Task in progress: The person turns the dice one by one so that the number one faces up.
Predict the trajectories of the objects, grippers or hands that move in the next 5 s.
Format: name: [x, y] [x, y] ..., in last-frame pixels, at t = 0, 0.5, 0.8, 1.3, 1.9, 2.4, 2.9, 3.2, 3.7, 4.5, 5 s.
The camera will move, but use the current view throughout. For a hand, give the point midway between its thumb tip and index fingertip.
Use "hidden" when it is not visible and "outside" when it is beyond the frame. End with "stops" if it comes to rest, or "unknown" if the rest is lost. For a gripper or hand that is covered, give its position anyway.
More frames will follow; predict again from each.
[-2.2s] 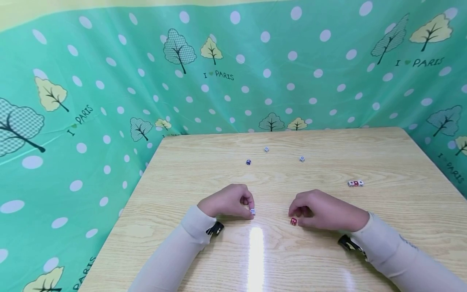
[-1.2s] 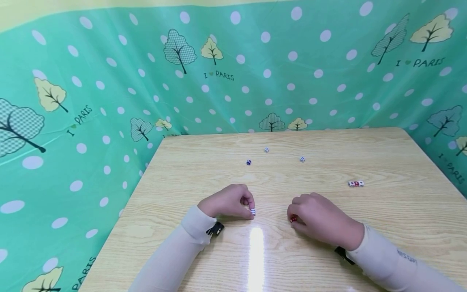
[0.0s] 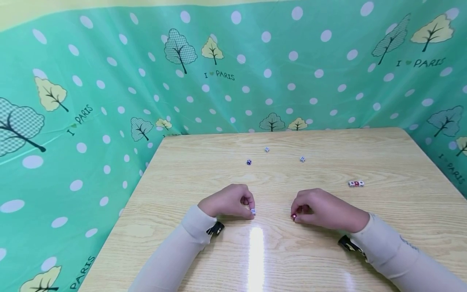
red die: [294, 217] [294, 217] [299, 212] [314, 200] [335, 187] [344, 183] [346, 183] [346, 183] hidden hidden hidden
right hand: [292, 221] [293, 220] [298, 216] [313, 204] [334, 191] [344, 187] [347, 188] [347, 188] [334, 180] [302, 161] [302, 169]

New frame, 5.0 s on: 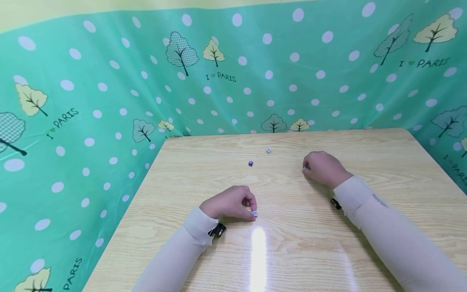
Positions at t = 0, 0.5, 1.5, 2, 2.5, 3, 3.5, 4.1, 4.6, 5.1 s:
white die: [305, 167] [303, 197] [300, 217] stops
right hand: [304, 170] [300, 203] [295, 223] [295, 224] [296, 223] [296, 223] [292, 224] [293, 224] stops

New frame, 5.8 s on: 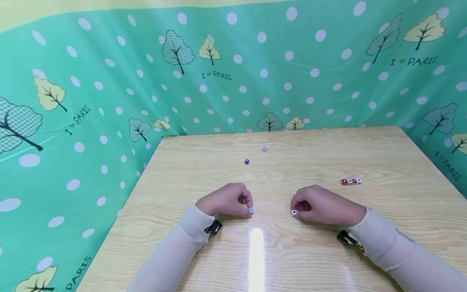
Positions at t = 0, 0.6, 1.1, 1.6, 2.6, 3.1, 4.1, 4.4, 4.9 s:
white die: [294, 213] [298, 209] [300, 207] [304, 205] [320, 191] [326, 187] [337, 182] [339, 182] [341, 183]
right hand: [293, 217] [296, 213] [299, 211] [303, 209] [318, 196] [325, 192] [337, 187] [339, 186] [341, 186]

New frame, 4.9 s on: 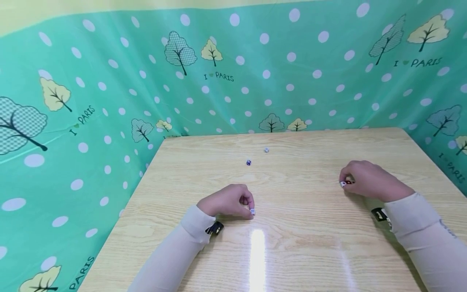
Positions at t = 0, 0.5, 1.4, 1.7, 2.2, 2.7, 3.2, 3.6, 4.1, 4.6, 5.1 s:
dark blue die: [249, 162] [249, 162] [249, 162] [249, 162] [249, 162] [247, 163] [252, 166] [262, 179] [280, 204] [292, 217] [291, 218]
right hand: [343, 188] [342, 188] [290, 178] [275, 174] [253, 169] [249, 166] [253, 170] [262, 184] [280, 208] [291, 222] [291, 223]

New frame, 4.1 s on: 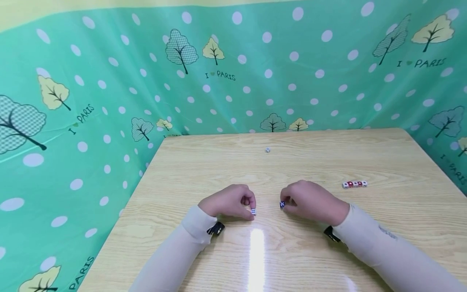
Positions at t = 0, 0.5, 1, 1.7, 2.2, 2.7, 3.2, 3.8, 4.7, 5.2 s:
dark blue die: [282, 204] [294, 218] stops
right hand: [282, 209] [293, 223] [293, 224] [292, 224] [291, 225] [291, 225] [294, 225] [293, 223] [296, 222] [292, 225]

